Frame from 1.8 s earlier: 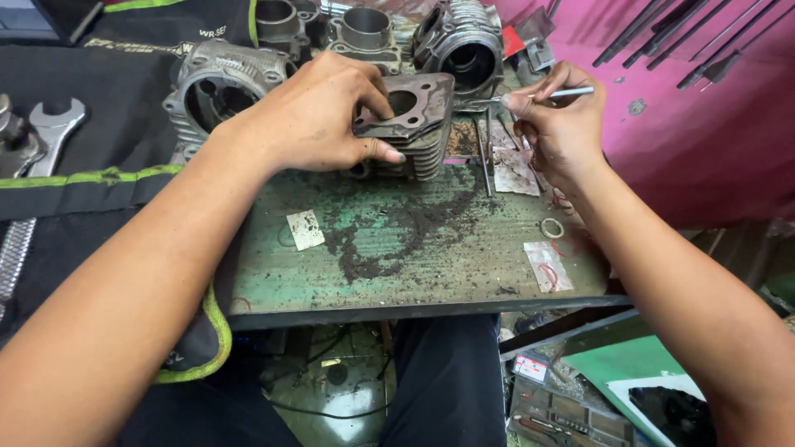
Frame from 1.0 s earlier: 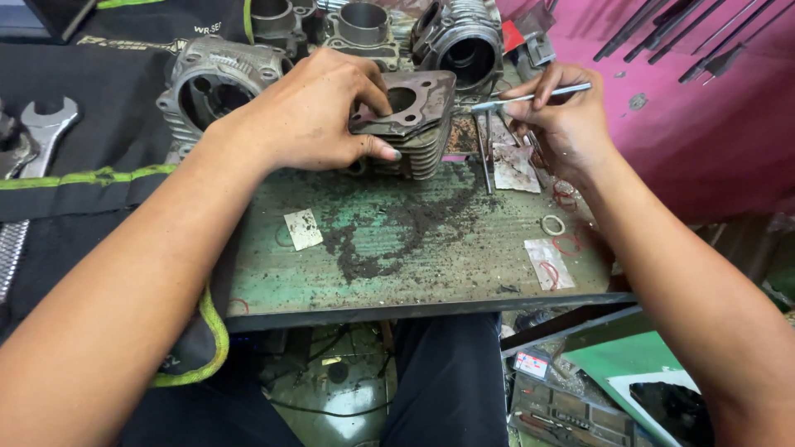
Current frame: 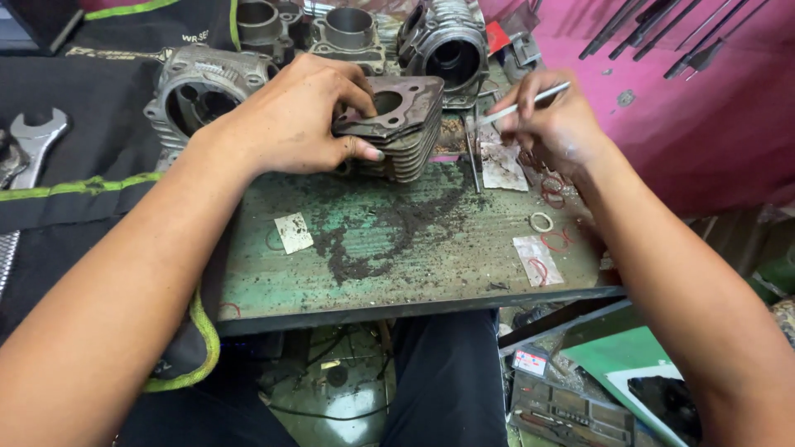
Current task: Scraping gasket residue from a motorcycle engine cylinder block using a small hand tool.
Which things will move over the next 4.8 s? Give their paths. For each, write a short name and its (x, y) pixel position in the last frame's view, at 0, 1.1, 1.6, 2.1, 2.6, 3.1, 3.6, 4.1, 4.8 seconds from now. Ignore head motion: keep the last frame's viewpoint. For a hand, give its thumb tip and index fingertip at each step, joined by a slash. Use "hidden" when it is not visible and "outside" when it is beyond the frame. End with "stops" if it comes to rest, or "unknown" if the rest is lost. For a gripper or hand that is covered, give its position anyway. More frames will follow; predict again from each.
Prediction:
slim metal scraper knife: (515, 108) (497, 122) (498, 120) (505, 117) (490, 137) (493, 129) (491, 133) (515, 107) (508, 115)
left hand: (380, 161)/(373, 122) (382, 161)/(371, 119) (383, 162)/(371, 118) (383, 162)/(370, 119) (387, 161)/(369, 114) (400, 161)/(375, 121) stops
right hand: (496, 112)/(523, 118) (485, 126)/(512, 134) (484, 123)/(511, 132) (491, 122)/(518, 129) (482, 144)/(504, 148) (476, 142)/(495, 139) (475, 145)/(494, 142) (499, 108)/(513, 115) (492, 124)/(506, 124)

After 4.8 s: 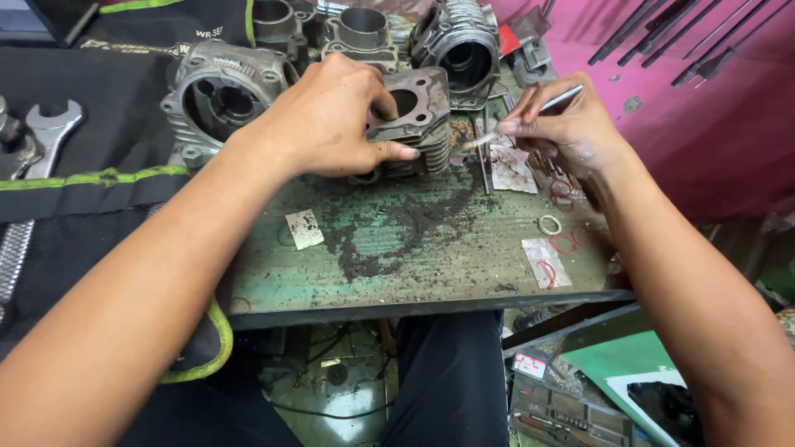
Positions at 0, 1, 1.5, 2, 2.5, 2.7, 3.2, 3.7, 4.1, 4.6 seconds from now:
finned engine cylinder block: (401, 122) (399, 125) (400, 124) (401, 124) (399, 125) (405, 126) (409, 118) (399, 112) (409, 111) (420, 114)
slim metal scraper knife: (522, 118) (526, 110) (511, 123) (521, 104) (533, 95) (547, 94) (562, 76) (493, 201) (503, 162) (550, 91)
left hand: (415, 160)/(385, 126) (408, 159)/(388, 122) (407, 159)/(389, 120) (408, 160)/(386, 127) (391, 155)/(383, 113) (387, 153)/(382, 115) (399, 131)/(391, 110) (397, 95)/(390, 91) (405, 128)/(405, 83) (388, 160)/(406, 73)
right hand: (505, 126)/(519, 127) (514, 106)/(530, 113) (499, 130)/(518, 132) (501, 105)/(516, 109) (512, 99)/(521, 92) (527, 105)/(536, 89) (513, 94)/(530, 84) (455, 182)/(464, 190) (457, 131)/(477, 157) (498, 102)/(536, 97)

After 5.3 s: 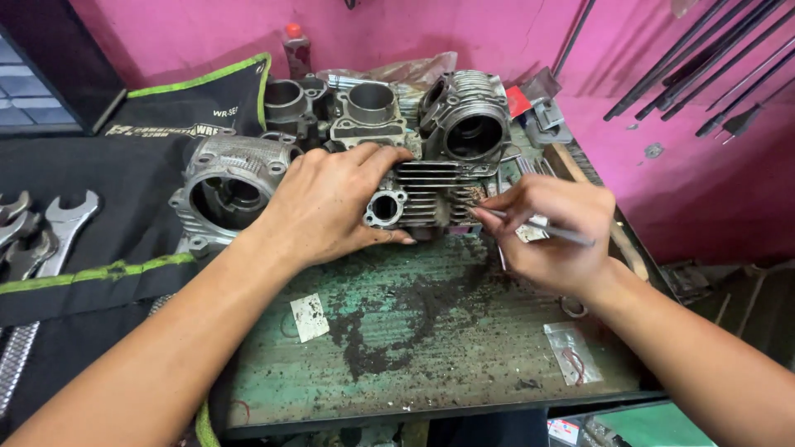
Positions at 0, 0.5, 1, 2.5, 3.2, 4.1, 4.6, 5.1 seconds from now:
slim metal scraper knife: (528, 223) (518, 214) (511, 258) (492, 254) (484, 260) (521, 227) (509, 239) (504, 241)
left hand: (398, 247)/(404, 157) (399, 247)/(400, 157) (402, 248)/(397, 158) (404, 257)/(401, 172) (411, 258)/(405, 174) (412, 254)/(407, 174) (411, 253)/(410, 174) (409, 252)/(415, 171)
right hand: (472, 217)/(506, 238) (466, 220)/(500, 244) (472, 247)/(490, 271) (456, 238)/(473, 277) (450, 244)/(463, 280) (461, 227)/(493, 258) (472, 224)/(492, 261) (477, 225)/(483, 252)

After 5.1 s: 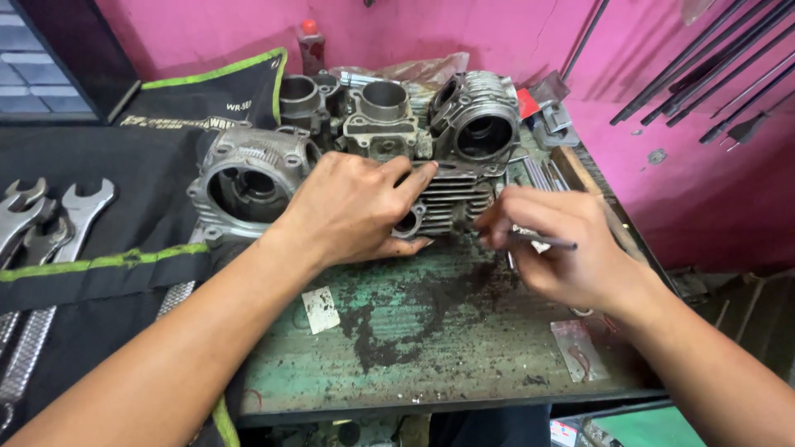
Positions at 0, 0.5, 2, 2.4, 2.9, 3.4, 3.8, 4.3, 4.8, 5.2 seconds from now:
slim metal scraper knife: (519, 236) (528, 235) (534, 218) (534, 238) (529, 233) (533, 230) (529, 236) (532, 224) (505, 246) (486, 238)
left hand: (421, 246)/(431, 166) (420, 244)/(431, 166) (411, 240)/(418, 158) (414, 241)/(417, 155) (411, 242)/(412, 158) (407, 244)/(406, 161) (405, 245)/(407, 160) (409, 246)/(411, 157) (408, 244)/(410, 156) (420, 239)/(413, 160)
right hand: (493, 219)/(498, 245) (488, 226)/(510, 252) (482, 219)/(511, 233) (528, 223)/(522, 245) (516, 224)/(523, 241) (509, 221)/(531, 243) (492, 227)/(530, 252) (487, 229)/(536, 247) (489, 237)/(512, 263) (470, 236)/(500, 261)

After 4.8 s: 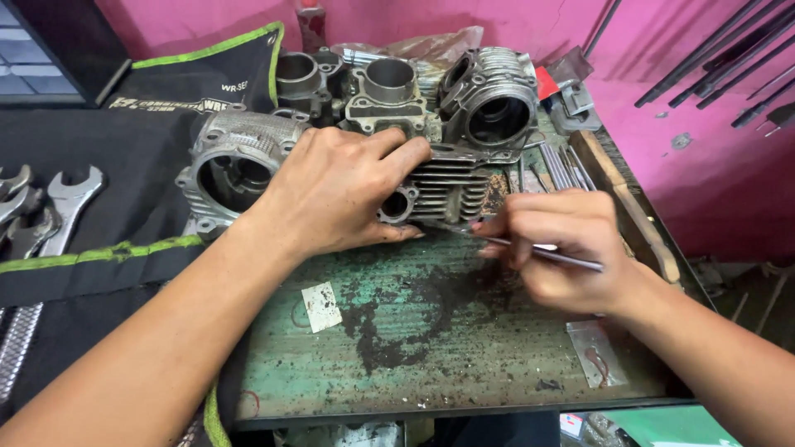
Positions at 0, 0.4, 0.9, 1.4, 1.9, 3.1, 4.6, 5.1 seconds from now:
finned engine cylinder block: (434, 186) (439, 187) (449, 196) stops
slim metal scraper knife: (522, 247) (501, 239) (525, 232) (464, 246) (509, 208) (503, 247) (508, 257) (514, 230)
left hand: (414, 240)/(417, 145) (427, 235)/(420, 149) (416, 256)/(440, 151) (428, 246)/(424, 152) (419, 248)/(429, 151) (424, 248)/(441, 150) (417, 252)/(431, 160) (415, 252)/(437, 149)
right hand: (505, 237)/(530, 267) (483, 236)/(517, 265) (472, 234)/(513, 263) (476, 246)/(482, 263) (522, 219)/(485, 223) (502, 225)/(484, 252) (478, 235)/(489, 266) (478, 217)/(492, 241)

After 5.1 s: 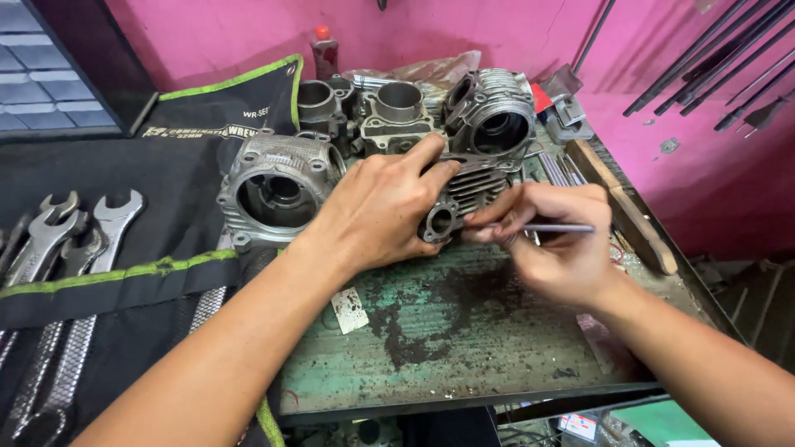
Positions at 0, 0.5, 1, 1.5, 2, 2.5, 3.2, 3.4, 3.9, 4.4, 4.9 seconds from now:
left hand: (431, 256)/(448, 161) (431, 256)/(449, 160) (430, 254)/(450, 162) (428, 256)/(449, 160) (427, 254)/(448, 160) (425, 251)/(441, 168) (425, 250)/(440, 173) (422, 251)/(439, 174) (418, 258)/(445, 166) stops
right hand: (491, 218)/(505, 238) (486, 220)/(510, 228) (499, 213)/(511, 230) (490, 216)/(513, 234) (496, 219)/(516, 238) (477, 241)/(505, 243) (473, 227)/(497, 244) (474, 222)/(498, 238) (472, 227)/(505, 244) (472, 227)/(510, 232) (475, 230)/(518, 224)

